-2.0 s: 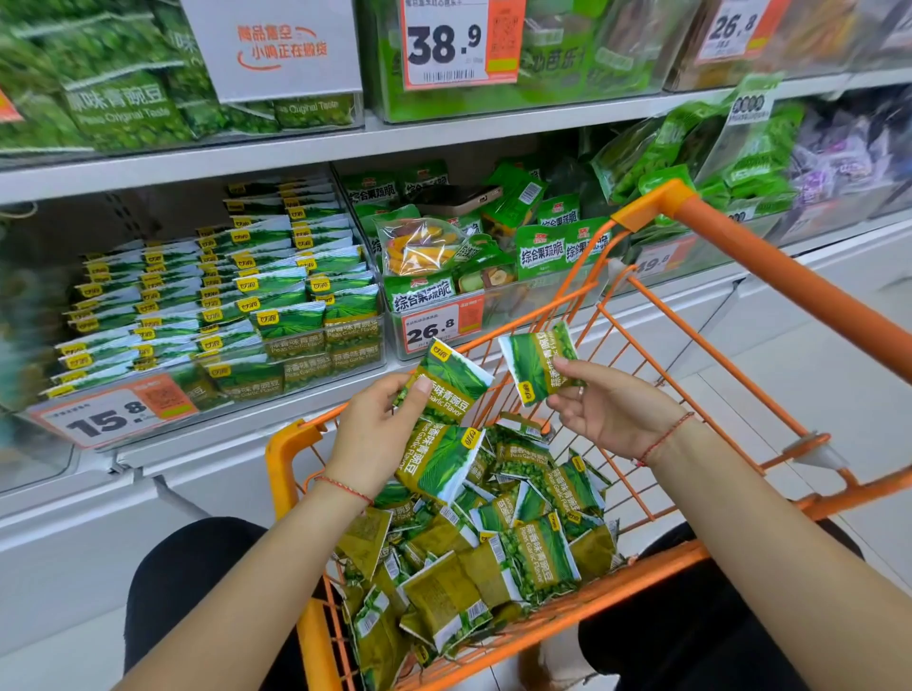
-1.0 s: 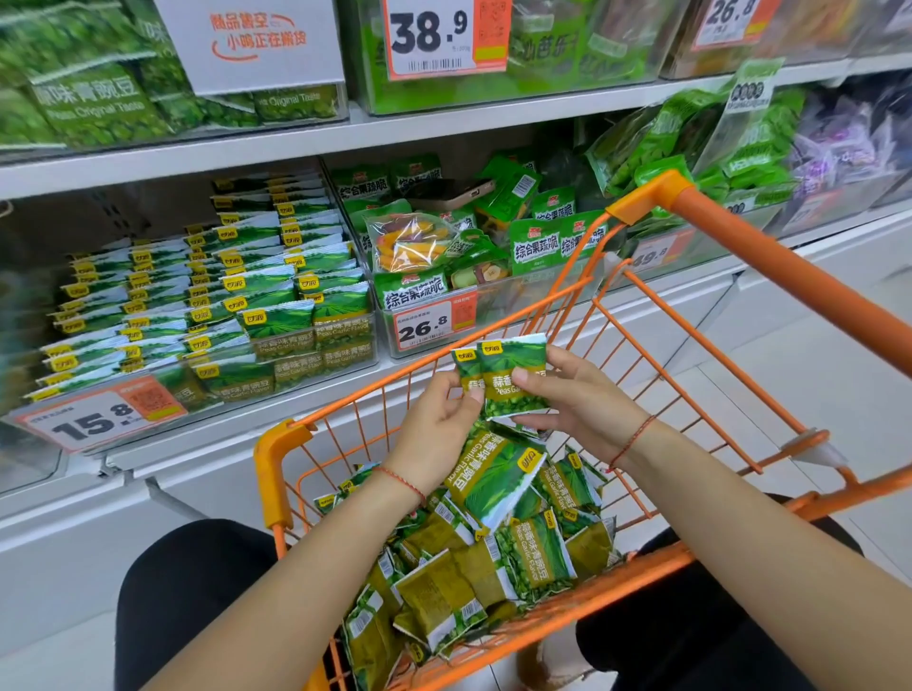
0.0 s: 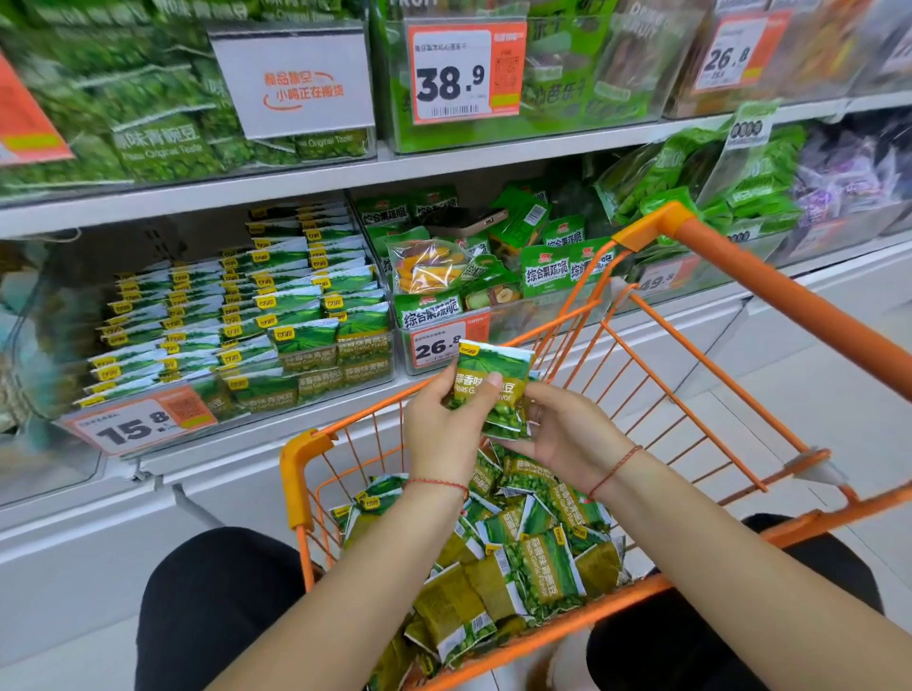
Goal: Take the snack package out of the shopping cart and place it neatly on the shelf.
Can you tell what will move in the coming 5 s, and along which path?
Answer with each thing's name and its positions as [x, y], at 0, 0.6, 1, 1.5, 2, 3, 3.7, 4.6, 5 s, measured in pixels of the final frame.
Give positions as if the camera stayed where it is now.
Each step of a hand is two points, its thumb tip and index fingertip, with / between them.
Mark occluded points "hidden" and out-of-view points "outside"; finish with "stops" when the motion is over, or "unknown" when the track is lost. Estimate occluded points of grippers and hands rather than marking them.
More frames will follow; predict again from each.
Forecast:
green pea snack packet: [492, 386] [366, 355] [246, 334] [213, 264] [235, 238] [227, 253] stops
green pea snack packet: [510, 392] [374, 355] [250, 332] [213, 261] [234, 236] hidden hidden hidden hidden
green pea snack packet: hidden hidden hidden hidden hidden hidden hidden [473, 398] [461, 418]
left hand: [499, 370]/[475, 345] [346, 349]/[355, 325] [252, 338]/[256, 333] [215, 264]/[201, 262] [226, 233]/[192, 231] [372, 382]/[401, 380] [383, 500]/[379, 513] [467, 410]/[457, 348] [455, 394]/[461, 376]
right hand: [506, 386]/[488, 385] [361, 373]/[356, 346] [241, 349]/[233, 335] [313, 265]/[335, 247] [323, 259]/[343, 251] [430, 361]/[422, 364] [516, 555]/[513, 526] [512, 388]/[513, 389] [500, 440]/[498, 413]

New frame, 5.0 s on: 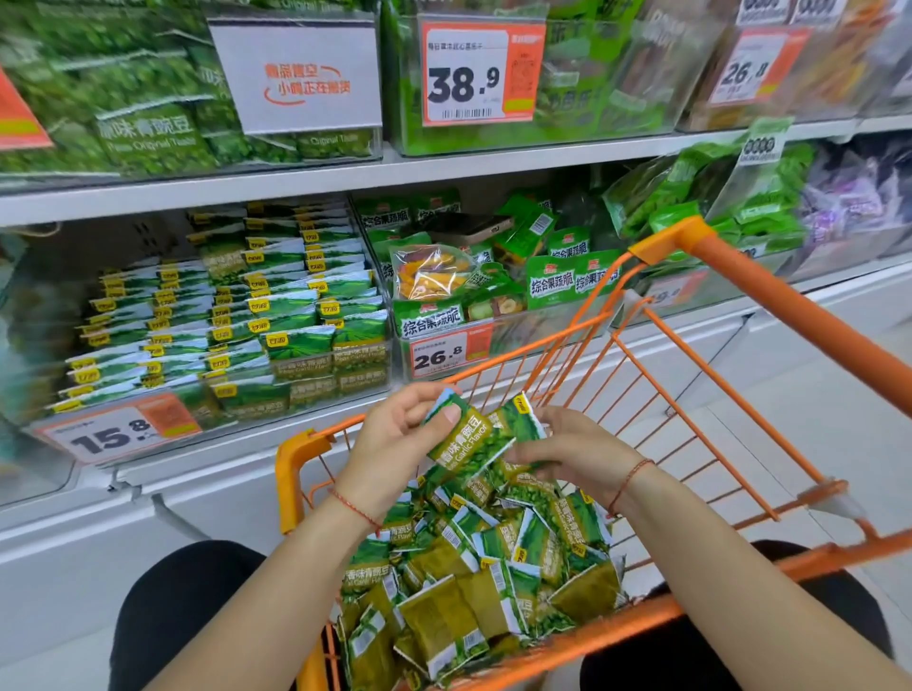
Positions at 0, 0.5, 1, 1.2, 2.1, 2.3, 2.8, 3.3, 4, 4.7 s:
green pea snack packet: [462, 436] [474, 483] [492, 438] [489, 440] [483, 437] [484, 441] [324, 381] [203, 261] [223, 257] [219, 266]
green pea snack packet: [517, 427] [505, 475] [510, 434] [509, 437] [496, 437] [496, 440] [325, 377] [205, 258] [223, 254] hidden
left hand: [457, 411]/[463, 392] [479, 433]/[482, 424] [487, 433]/[472, 428] [478, 439]/[463, 430] [470, 429]/[449, 418] [476, 432]/[465, 395] [326, 384]/[313, 371] [202, 268]/[195, 268] [222, 251]/[186, 248] [215, 280]/[185, 246]
right hand: [501, 459]/[499, 429] [473, 429]/[460, 445] [485, 446]/[488, 427] [490, 451]/[475, 421] [493, 425]/[481, 421] [488, 426]/[477, 425] [323, 371]/[325, 332] [328, 276]/[345, 265] [339, 274]/[344, 269] [325, 288]/[328, 268]

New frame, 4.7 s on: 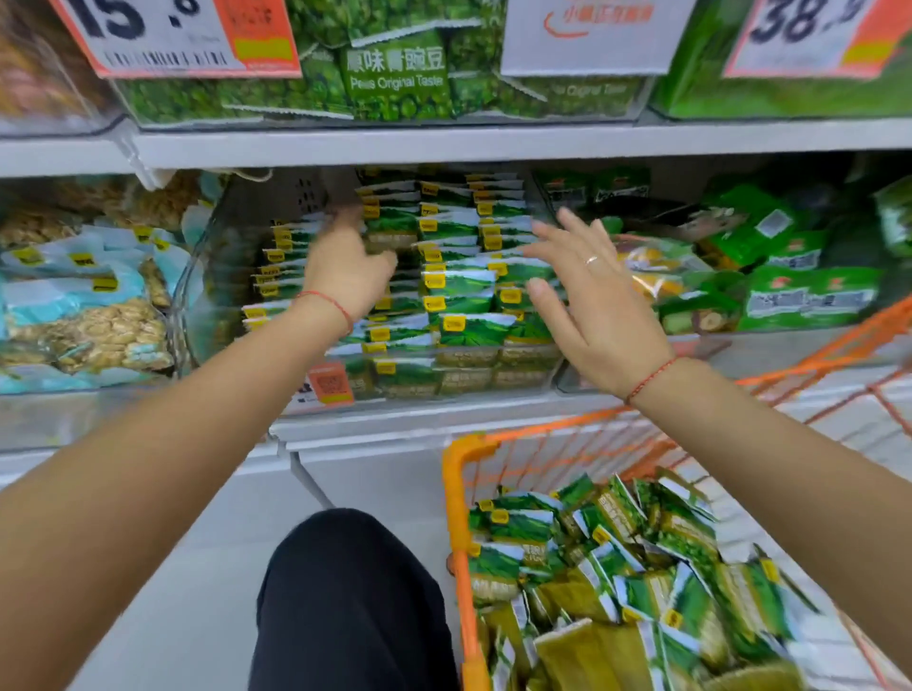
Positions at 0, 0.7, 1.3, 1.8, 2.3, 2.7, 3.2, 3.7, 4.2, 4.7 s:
green pea snack packet: hidden hidden [656, 521] [644, 469] [640, 480] [644, 496] [668, 466] [491, 350] [348, 249] [386, 238]
green pea snack packet: hidden hidden [658, 610] [794, 488] [733, 488] [717, 501] [689, 468] [499, 348] [350, 246] [387, 233]
left hand: [389, 245]/[363, 205] outside/[610, 647] [691, 547]/[693, 524] [663, 461]/[665, 455] [680, 499]/[664, 432] [671, 502]/[676, 474] [674, 444]/[680, 437] [510, 379]/[491, 356] [370, 259]/[346, 246] [383, 249]/[338, 206]
right hand: [527, 274]/[522, 249] [651, 662]/[623, 605] [669, 604]/[689, 592] [830, 507]/[809, 485] [785, 514]/[755, 503] [732, 512]/[726, 497] [715, 497]/[705, 432] [500, 364]/[540, 419] [525, 261]/[552, 224] [527, 261]/[545, 219]

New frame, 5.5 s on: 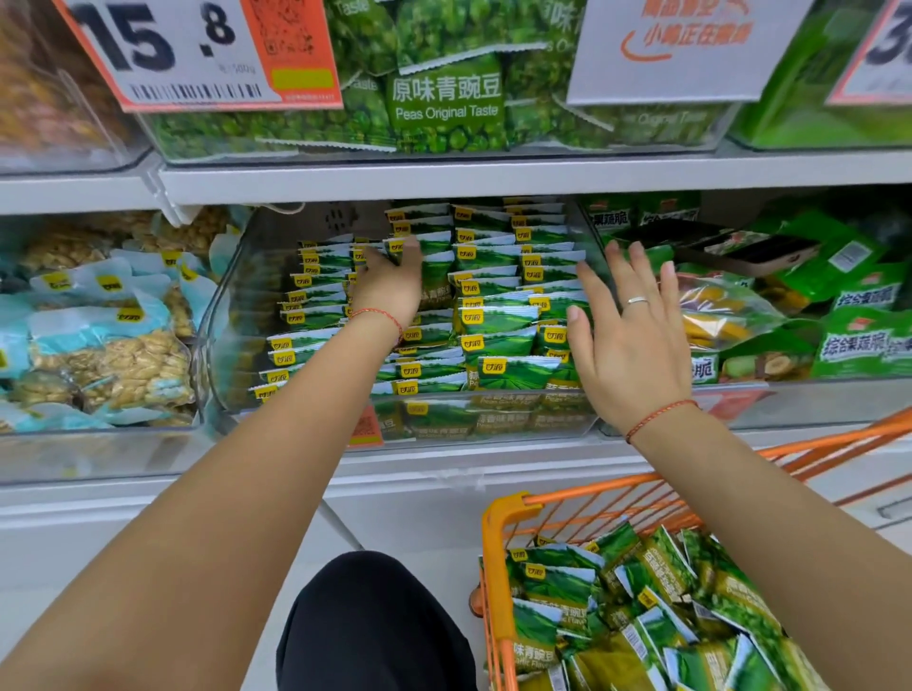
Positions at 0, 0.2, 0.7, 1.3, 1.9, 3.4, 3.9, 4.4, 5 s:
green pea snack packet: hidden hidden hidden hidden [699, 617] [721, 559] [730, 553] [722, 561] [618, 488]
green pea snack packet: hidden hidden hidden hidden [819, 617] [799, 562] [762, 547] [748, 572] [632, 485]
left hand: [409, 236]/[363, 250] [428, 264]/[396, 239] [606, 619]/[595, 593] [581, 574]/[588, 564] [723, 545]/[709, 559] [761, 559]/[685, 478] [773, 566]/[744, 505] [788, 548]/[662, 470] [672, 535]/[572, 399]
right hand: [576, 300]/[588, 262] [578, 306]/[591, 257] [689, 599]/[698, 589] [653, 647]/[661, 623] [829, 574]/[836, 574] [812, 528]/[787, 498] [792, 519]/[747, 523] [777, 541]/[735, 514] [639, 506]/[653, 434]

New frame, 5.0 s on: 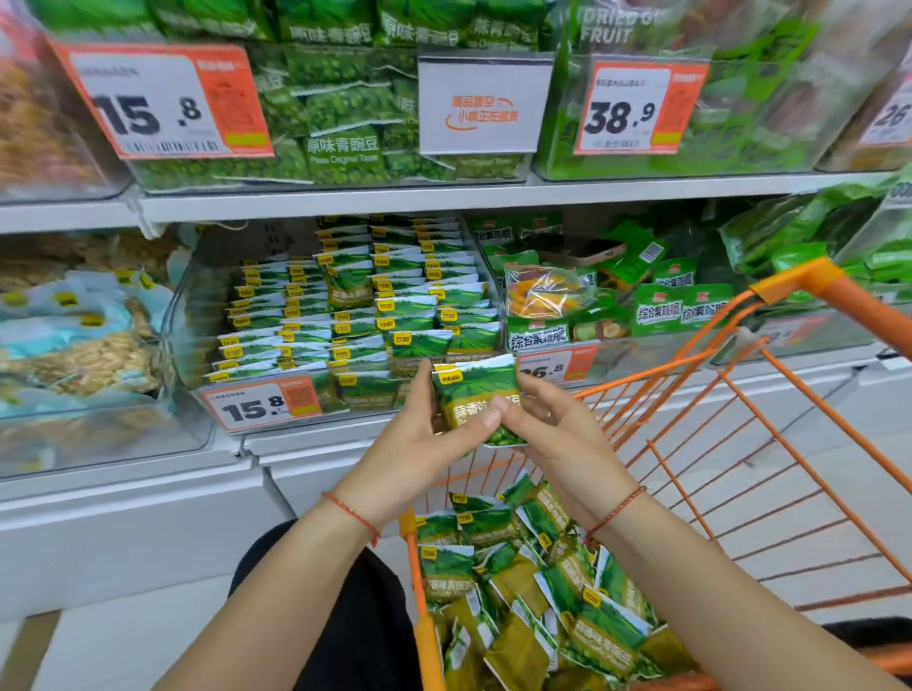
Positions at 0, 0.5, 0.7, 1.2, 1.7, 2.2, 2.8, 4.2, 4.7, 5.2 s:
green pea snack packet: [477, 398] [328, 311] [337, 295] [348, 292] [352, 305] stops
green pea snack packet: [486, 395] [331, 307] [339, 291] [350, 289] [353, 300] hidden hidden hidden hidden hidden
green pea snack packet: hidden hidden hidden hidden hidden hidden hidden [584, 481] [597, 434] [568, 432]
green pea snack packet: hidden hidden hidden hidden hidden hidden hidden [599, 527] [606, 447] [565, 394]
left hand: [495, 405]/[450, 348] [347, 320]/[304, 294] [349, 304]/[316, 288] [352, 296]/[311, 283] [356, 305]/[303, 274] [455, 361]/[474, 347] [481, 504]/[488, 493] [568, 447]/[579, 442] [596, 430]/[562, 399] [591, 421]/[570, 421]
right hand: [488, 404]/[505, 367] [466, 299]/[481, 262] [464, 317]/[496, 269] [460, 325]/[496, 269] [459, 326]/[495, 271] [532, 374]/[519, 360] [572, 494]/[534, 475] [575, 495]/[562, 468] [595, 459]/[578, 422] [553, 464]/[558, 414]

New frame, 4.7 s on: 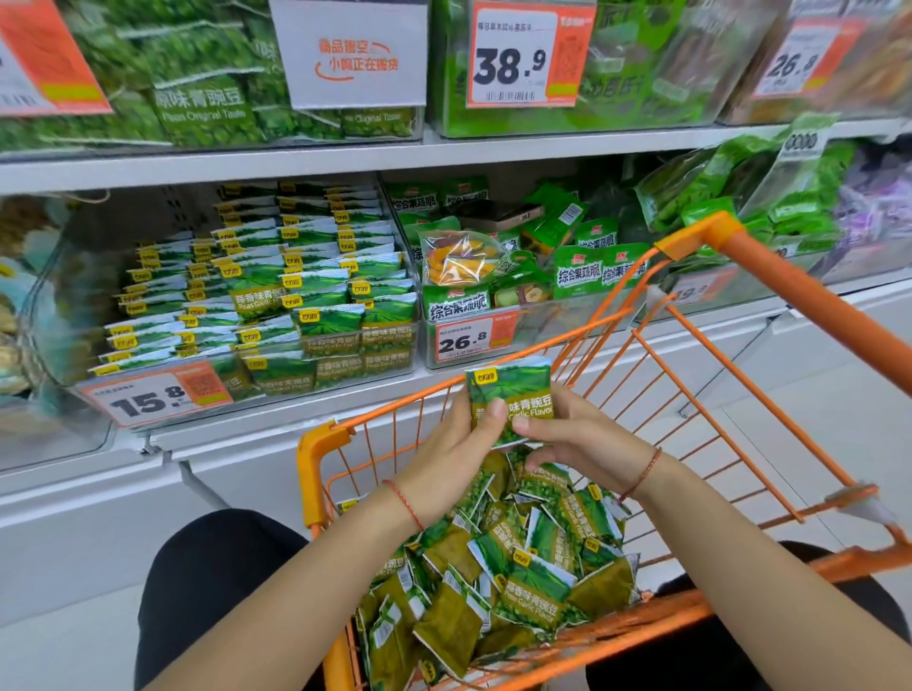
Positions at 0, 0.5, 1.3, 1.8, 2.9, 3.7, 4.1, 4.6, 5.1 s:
green pea snack packet: [510, 399] [476, 399] [314, 380] [241, 292] [265, 302] [264, 314] stops
green pea snack packet: [520, 410] [472, 362] [307, 336] [240, 267] [262, 276] [264, 283] [254, 281] stops
green pea snack packet: hidden hidden hidden hidden hidden hidden hidden [571, 514] [555, 467]
left hand: [502, 395]/[478, 367] [491, 386]/[480, 388] [315, 368]/[306, 346] [247, 275]/[190, 265] [263, 311]/[245, 237] [271, 315]/[217, 255] [265, 303]/[201, 237] [523, 550]/[512, 535] [550, 550]/[548, 532]
right hand: [506, 423]/[496, 388] [462, 433]/[465, 382] [294, 401]/[303, 355] [381, 278]/[400, 238] [371, 300]/[404, 245] [427, 318]/[424, 264] [507, 385]/[490, 377] [591, 529]/[580, 484] [547, 457]/[556, 439]

